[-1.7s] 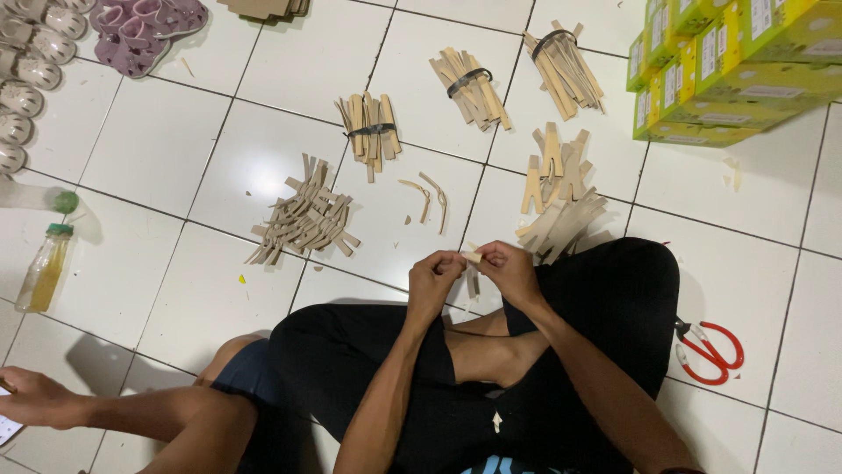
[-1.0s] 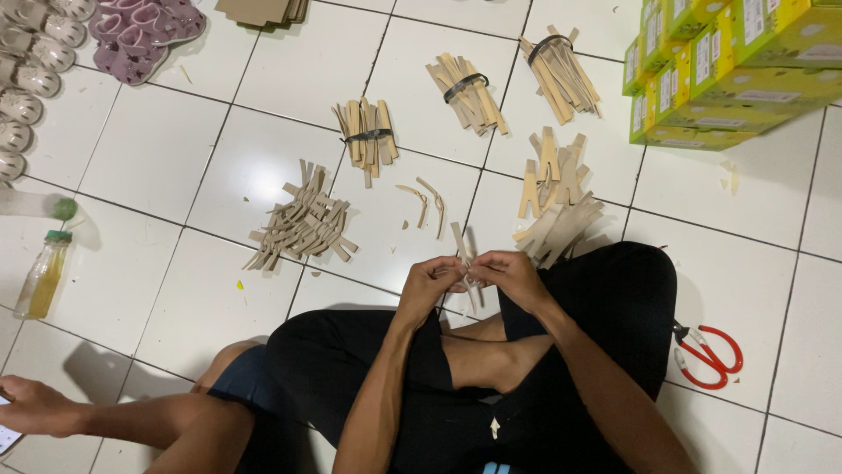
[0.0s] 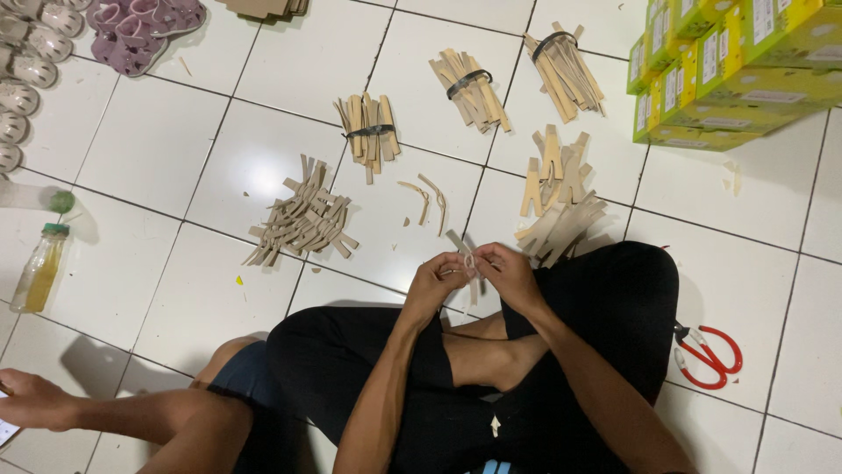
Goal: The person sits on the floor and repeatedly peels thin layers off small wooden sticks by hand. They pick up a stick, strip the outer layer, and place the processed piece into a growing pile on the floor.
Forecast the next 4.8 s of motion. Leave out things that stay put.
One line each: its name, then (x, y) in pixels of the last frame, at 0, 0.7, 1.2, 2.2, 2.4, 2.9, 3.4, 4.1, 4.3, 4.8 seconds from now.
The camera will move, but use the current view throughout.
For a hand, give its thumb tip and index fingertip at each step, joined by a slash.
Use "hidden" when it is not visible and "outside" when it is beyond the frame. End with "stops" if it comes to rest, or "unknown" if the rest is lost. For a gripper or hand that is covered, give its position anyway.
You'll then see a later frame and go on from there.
thin beige looped strip: (468, 263) (467, 269) (472, 271) (465, 268) (458, 217) (466, 202) stops
thin beige looped strip: (422, 196) (422, 196) (422, 196) (422, 196) (422, 196) (422, 196) (421, 194) (446, 257) (451, 258) (455, 261)
flat beige forked piece: (551, 153) (551, 153) (551, 153) (551, 153) (551, 153) (551, 153) (551, 144) (463, 263) stops
left hand: (475, 271)/(475, 262) (471, 268)/(477, 259) (470, 270)/(471, 260) (470, 257)/(480, 264) (453, 243)/(434, 228) (452, 243)/(451, 236) (425, 199)/(421, 200) (458, 272)/(454, 255) (449, 258)/(454, 256) (451, 262)/(451, 260)
right hand: (462, 249)/(459, 244) (459, 251)/(451, 250) (456, 261)/(454, 245) (452, 248)/(453, 252) (446, 203)/(451, 203) (496, 182)/(502, 178) (533, 127)/(557, 100) (459, 254)/(461, 241) (458, 256)/(461, 244) (454, 264)/(454, 253)

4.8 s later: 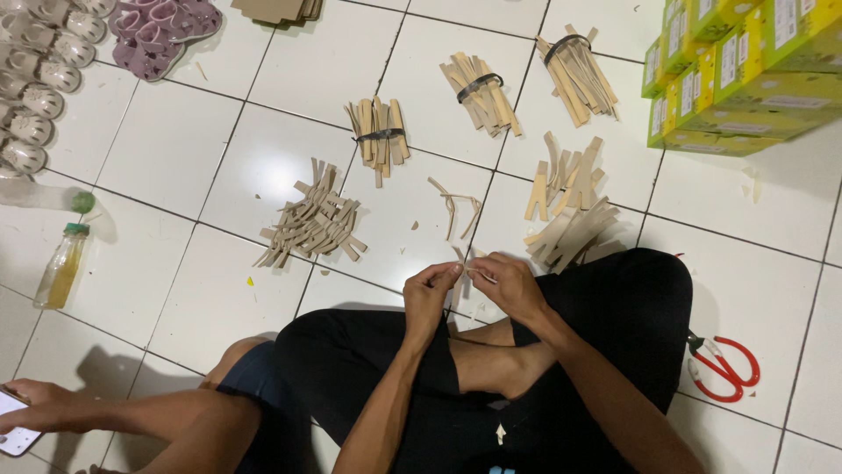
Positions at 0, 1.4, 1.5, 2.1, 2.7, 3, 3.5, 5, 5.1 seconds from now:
flat beige forked piece: (474, 267) (472, 271) (472, 274) (479, 294) (496, 276) (495, 289) (481, 293) (486, 284) (474, 274)
left hand: (460, 267)/(460, 265) (463, 272)/(463, 255) (463, 274)/(465, 259) (457, 264)/(457, 266) (473, 270)/(459, 247) (481, 283)/(463, 257) (476, 269)/(474, 265) (474, 274)/(473, 269) (463, 265)/(462, 264)
right hand: (462, 269)/(462, 259) (463, 267)/(463, 257) (462, 270)/(465, 261) (460, 262)/(458, 254) (469, 248)/(458, 256) (471, 251)/(459, 255) (470, 242)/(472, 241) (470, 239)/(471, 230) (461, 251)/(461, 239)

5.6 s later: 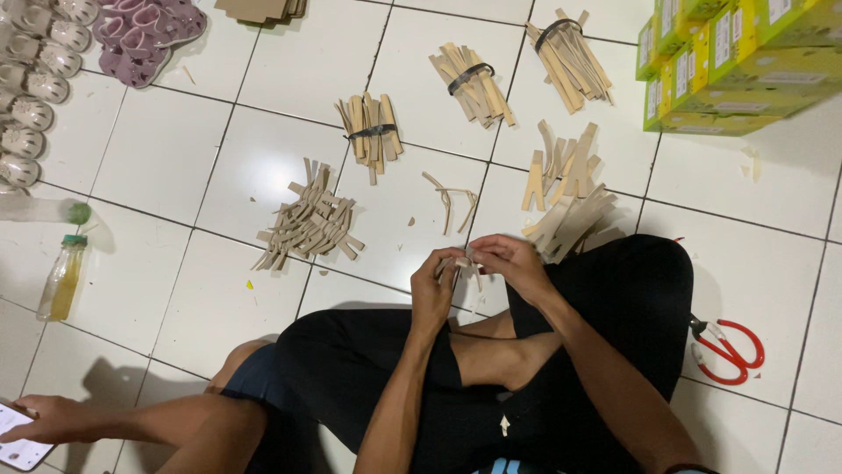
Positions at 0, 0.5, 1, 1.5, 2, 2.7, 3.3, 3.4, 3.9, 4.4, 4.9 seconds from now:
left hand: (455, 261)/(461, 251) (455, 258)/(452, 248) (475, 269)/(471, 257) (446, 247)/(455, 249) (471, 259)/(470, 258) (464, 250)/(467, 255) (467, 269)/(467, 262) (468, 271)/(468, 266) (470, 276)/(477, 266) (467, 262)/(470, 267) (461, 249)/(466, 253)
right hand: (462, 247)/(457, 235) (463, 250)/(455, 232) (460, 239)/(466, 236) (451, 253)/(450, 244) (460, 241)/(460, 242) (454, 244)/(453, 234) (498, 224)/(472, 234) (471, 254)/(465, 246) (472, 266)/(472, 257) (463, 236)/(464, 243) (456, 247)/(459, 242)

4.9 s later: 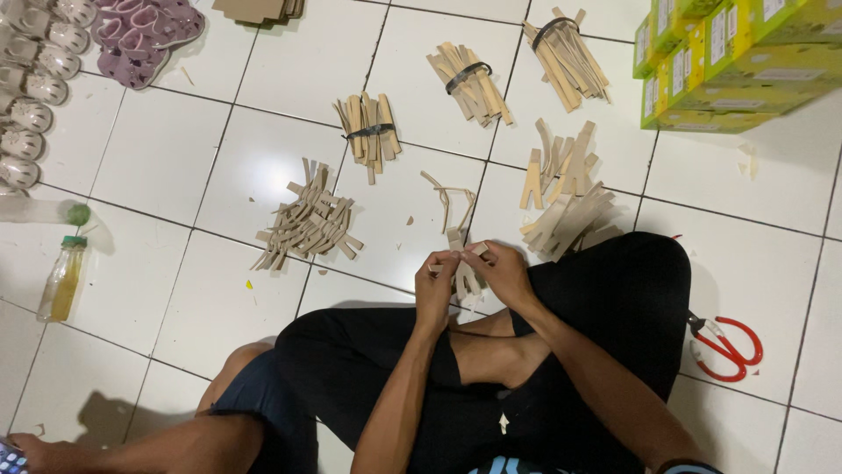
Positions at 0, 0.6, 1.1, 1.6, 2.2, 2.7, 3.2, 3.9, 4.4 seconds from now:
thin beige looped strip: (454, 263) (463, 261) (457, 263) (465, 260) (488, 251) (480, 272) (480, 276) (474, 276) (472, 274)
thin beige looped strip: (445, 198) (445, 198) (445, 198) (445, 198) (427, 201) (456, 247) (455, 255) (461, 264) (459, 262)
flat beige forked piece: (463, 263) (472, 264) (462, 256) (476, 255) (495, 245) (485, 268) (487, 273) (477, 268) (478, 270)
left hand: (457, 249)/(462, 252) (467, 256)/(465, 254) (455, 252)/(457, 254) (474, 246)/(476, 262) (442, 194)/(430, 204) (456, 249)/(455, 237) (455, 251)/(456, 247) (465, 262)/(465, 257) (454, 248)/(455, 250)
right hand: (452, 247)/(455, 242) (452, 238)/(457, 232) (453, 243)/(454, 236) (463, 231)/(461, 233) (481, 215)/(479, 208) (461, 245)/(463, 233) (456, 258)/(457, 253) (459, 250)/(461, 236) (458, 246)/(455, 243)

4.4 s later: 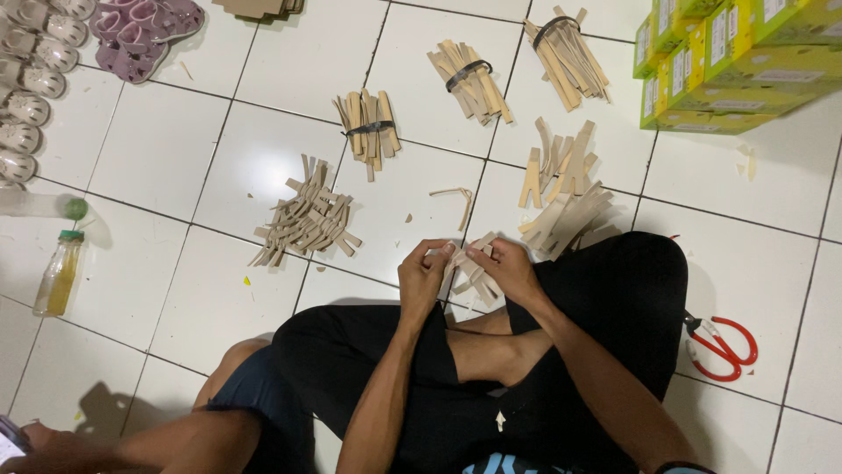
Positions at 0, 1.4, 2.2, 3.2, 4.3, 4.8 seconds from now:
thin beige looped strip: (466, 196) (466, 196) (466, 196) (464, 197) (465, 250) (461, 258)
thin beige looped strip: (470, 271) (458, 266) (463, 268) (509, 241) (482, 277) (474, 273)
thin beige looped strip: (457, 259) (452, 256) (457, 258) (509, 232) (478, 266) (470, 265)
flat beige forked piece: (475, 267) (461, 264) (467, 262) (517, 235) (484, 270) (477, 269)
left hand: (452, 246)/(453, 247) (451, 245)/(456, 246) (456, 244)/(465, 248) (480, 188)/(471, 195) (463, 252)/(461, 243) (465, 256)/(465, 247)
right hand: (456, 243)/(453, 240) (452, 244)/(456, 245) (461, 236)/(456, 231) (503, 208)/(505, 201) (465, 246)/(465, 238) (460, 246)/(461, 228)

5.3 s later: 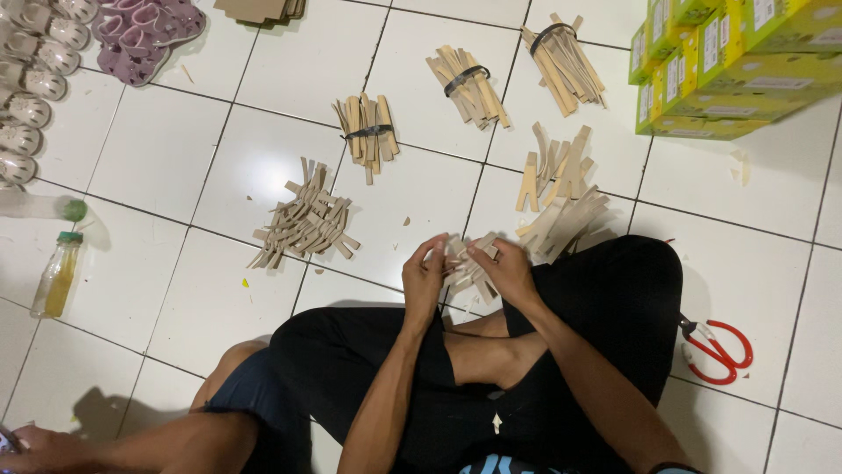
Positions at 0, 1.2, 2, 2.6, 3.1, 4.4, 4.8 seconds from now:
thin beige looped strip: (454, 255) (462, 260) (454, 256) (449, 257) (455, 252) (456, 256) (315, 185)
thin beige looped strip: (468, 273) (471, 272) (466, 271) (459, 270) (465, 268) (469, 269) (320, 201)
thin beige looped strip: (463, 263) (469, 265) (462, 263) (456, 263) (461, 260) (465, 262) (319, 193)
flat beige forked piece: (472, 267) (476, 271) (471, 268) (463, 267) (470, 264) (473, 268) (322, 195)
left hand: (437, 243)/(443, 232) (467, 253)/(470, 253) (460, 251)/(461, 250) (452, 248)/(455, 246) (464, 253)/(465, 261) (461, 251)/(463, 253) (305, 189)/(320, 193)
right hand: (459, 239)/(460, 235) (467, 230)/(466, 228) (453, 234)/(459, 228) (452, 239)/(455, 241) (456, 235)/(459, 234) (454, 230)/(456, 229) (450, 229)/(438, 233)

